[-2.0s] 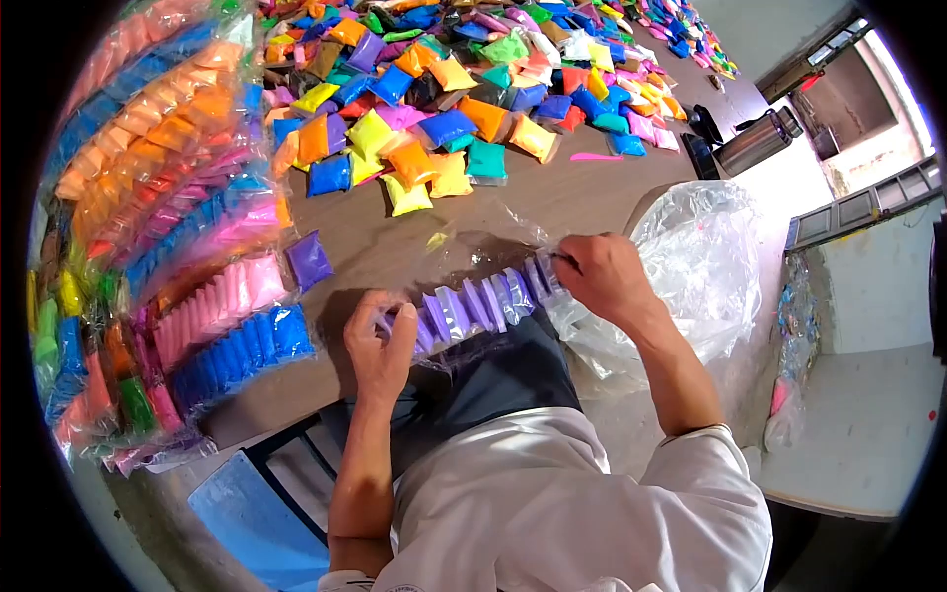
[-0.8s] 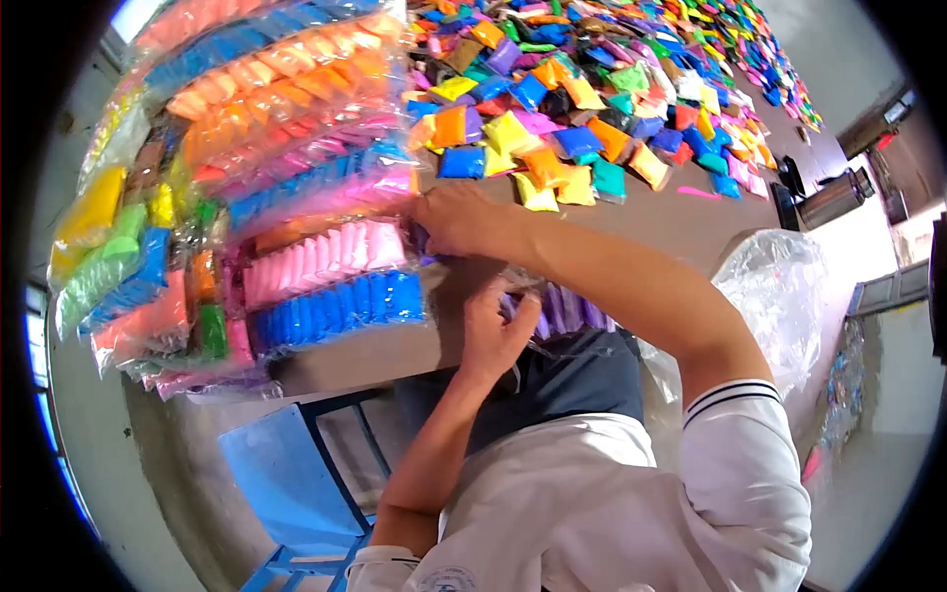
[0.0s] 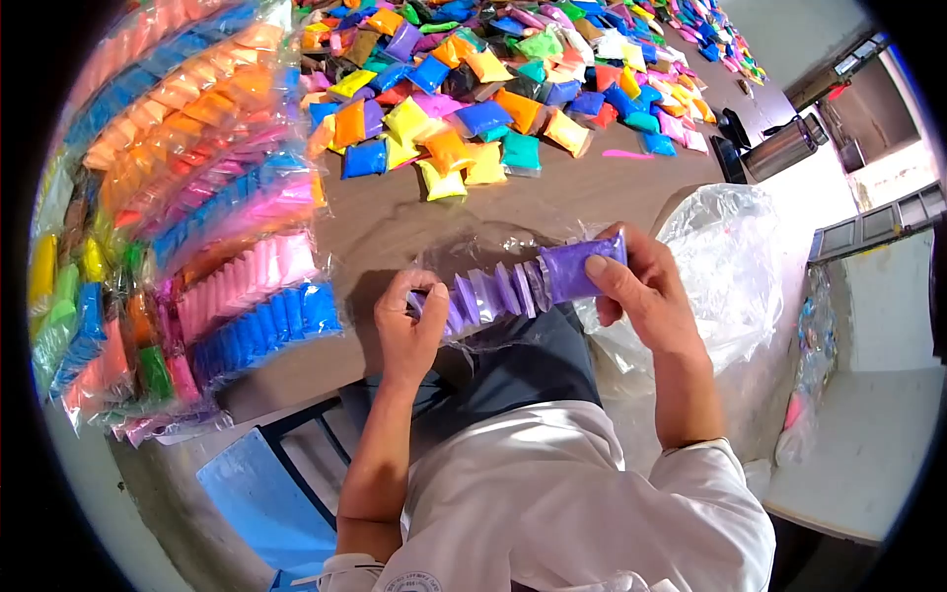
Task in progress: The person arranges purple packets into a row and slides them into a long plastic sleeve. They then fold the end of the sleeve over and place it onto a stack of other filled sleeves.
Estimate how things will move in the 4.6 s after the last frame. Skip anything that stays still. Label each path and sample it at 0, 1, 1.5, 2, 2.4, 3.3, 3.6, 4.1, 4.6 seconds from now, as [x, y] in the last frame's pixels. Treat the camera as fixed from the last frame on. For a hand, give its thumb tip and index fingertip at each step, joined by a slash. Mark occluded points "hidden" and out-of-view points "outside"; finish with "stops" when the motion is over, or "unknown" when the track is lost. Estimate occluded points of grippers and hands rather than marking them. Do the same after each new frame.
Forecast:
clear plastic sleeve of purple packets: [500, 292] [502, 290] [498, 291] [496, 291] [507, 286] [477, 271] [475, 268] [493, 269] [519, 253]
left hand: [439, 288]/[436, 285] [440, 289]/[435, 286] [438, 290]/[435, 288] [431, 287]/[430, 287] [433, 287]/[431, 285] [378, 244]/[391, 255] [349, 245]/[368, 252] [456, 253]/[443, 247] [449, 258]/[439, 258]
right hand: [591, 260]/[590, 270] [555, 277]/[572, 277] [545, 280]/[562, 263] [551, 279]/[570, 282] [609, 311]/[612, 280] [495, 248]/[488, 240] [494, 243]/[479, 235] [495, 246]/[486, 242] [572, 176]/[557, 170]

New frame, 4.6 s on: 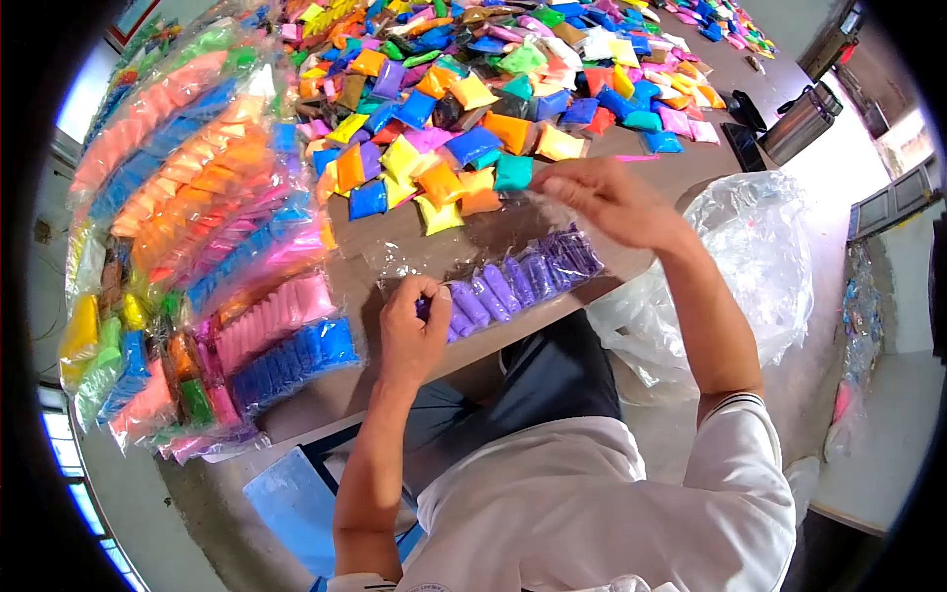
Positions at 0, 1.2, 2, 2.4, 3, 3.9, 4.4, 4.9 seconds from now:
clear plastic sleeve of purple packets: [506, 283] [507, 286] [505, 298] [503, 309] [514, 298] [519, 295] [517, 299] [511, 303]
right hand: [545, 202]/[536, 194] [532, 269]/[531, 245] [502, 282]/[494, 257] [480, 308]/[463, 284] [553, 202]/[544, 192] [578, 266]/[569, 245] [551, 258]/[551, 240] [527, 268]/[527, 254]

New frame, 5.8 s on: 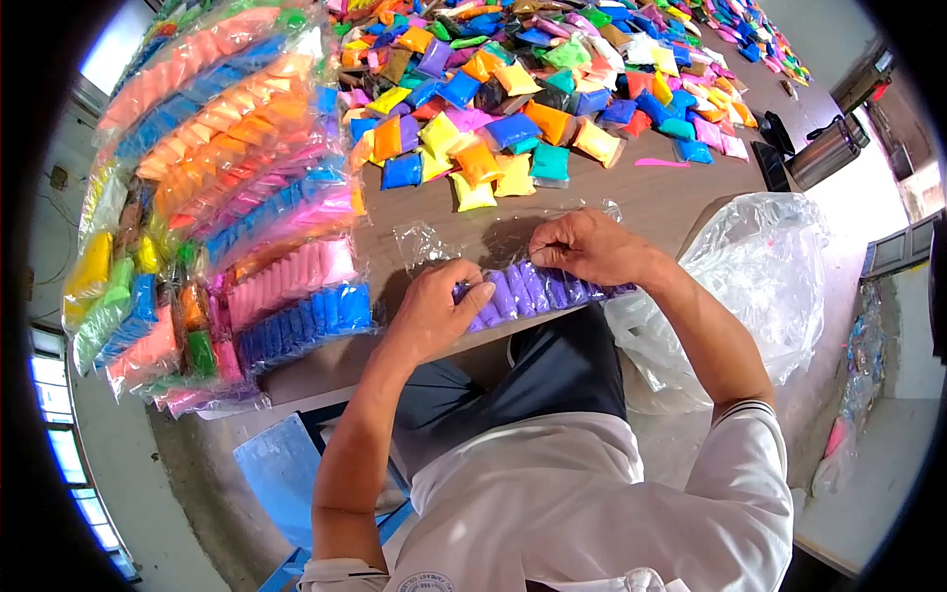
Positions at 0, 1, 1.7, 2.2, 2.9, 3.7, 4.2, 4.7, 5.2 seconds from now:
left hand: [488, 291]/[470, 289] [472, 275]/[471, 276] [498, 251]/[484, 252] [498, 259]/[487, 258] [510, 269]/[495, 270] [512, 269]/[498, 272] [513, 273]/[499, 277] stops
right hand: [540, 262]/[540, 259] [504, 281]/[502, 262] [502, 266]/[500, 263] [557, 251]/[561, 241] [574, 260]/[578, 241] [546, 273]/[540, 261] [566, 286]/[568, 271] [549, 227]/[547, 195] [506, 244]/[509, 237]

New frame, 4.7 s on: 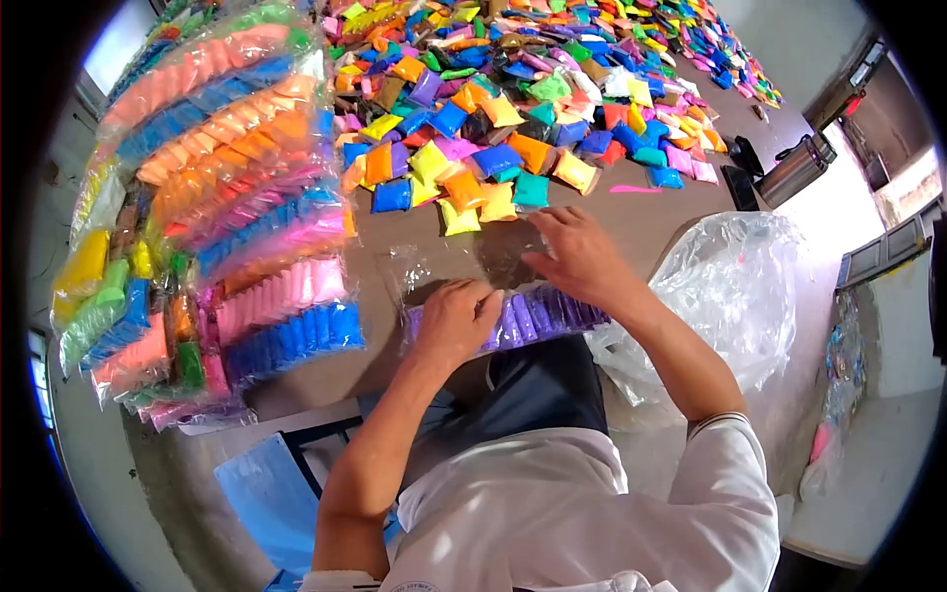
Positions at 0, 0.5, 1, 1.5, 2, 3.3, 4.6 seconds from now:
clear plastic sleeve of purple packets: [512, 315] [507, 315] [506, 325] [490, 307] [473, 305] [477, 307] [502, 305]
left hand: [499, 296]/[485, 302] [498, 297]/[486, 300] [492, 300]/[482, 302] [448, 274]/[442, 272] [401, 285]/[400, 292] [418, 277]/[407, 307] [404, 314]/[401, 336]
right hand: [531, 249]/[529, 220] [491, 265]/[493, 259] [510, 301]/[506, 281] [510, 289]/[504, 274] [506, 287]/[475, 270] [505, 309]/[472, 298] [595, 255]/[601, 286]

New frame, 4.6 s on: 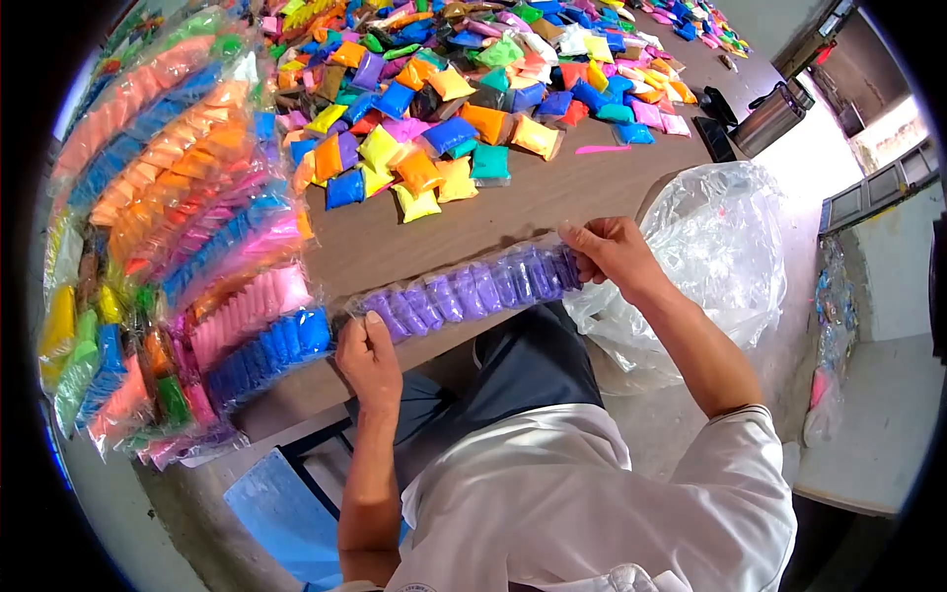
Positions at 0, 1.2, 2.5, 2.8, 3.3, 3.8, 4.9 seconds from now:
clear plastic sleeve of purple packets: [471, 290] [467, 290] [459, 294] [455, 294] [455, 294] [488, 267] [490, 267]
left hand: [370, 313]/[371, 337] [373, 317]/[373, 338] [373, 317]/[373, 341] [376, 318]/[374, 341] [371, 321]/[368, 346] [370, 324]/[371, 346] [386, 288]/[380, 311]
right hand: [565, 224]/[576, 256] [566, 241]/[576, 249] [506, 309]/[497, 273] [499, 313]/[494, 272] [478, 322]/[457, 291] [509, 293]/[491, 268] [506, 294]/[495, 264]

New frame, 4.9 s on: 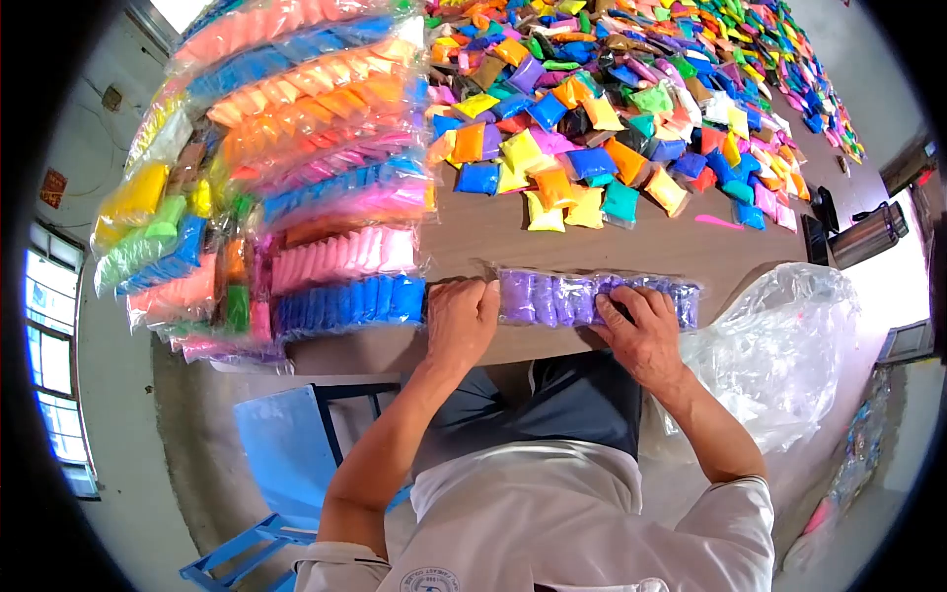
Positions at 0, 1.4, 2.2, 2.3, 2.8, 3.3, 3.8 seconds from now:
clear plastic sleeve of purple packets: [595, 299] [520, 235] [323, 243] [307, 247] [318, 243] [329, 238] [329, 238]
left hand: [496, 285]/[480, 303] [489, 321]/[483, 320] [487, 325]/[480, 329] [490, 327]/[483, 330] [490, 326]/[483, 328] [502, 328]/[489, 292] [504, 332]/[500, 315]
right hand: [602, 328]/[604, 299] [539, 240]/[549, 230] [310, 226]/[324, 211] [294, 232]/[302, 209] [315, 255]/[301, 238] [395, 342]/[386, 328] [482, 282]/[492, 280]

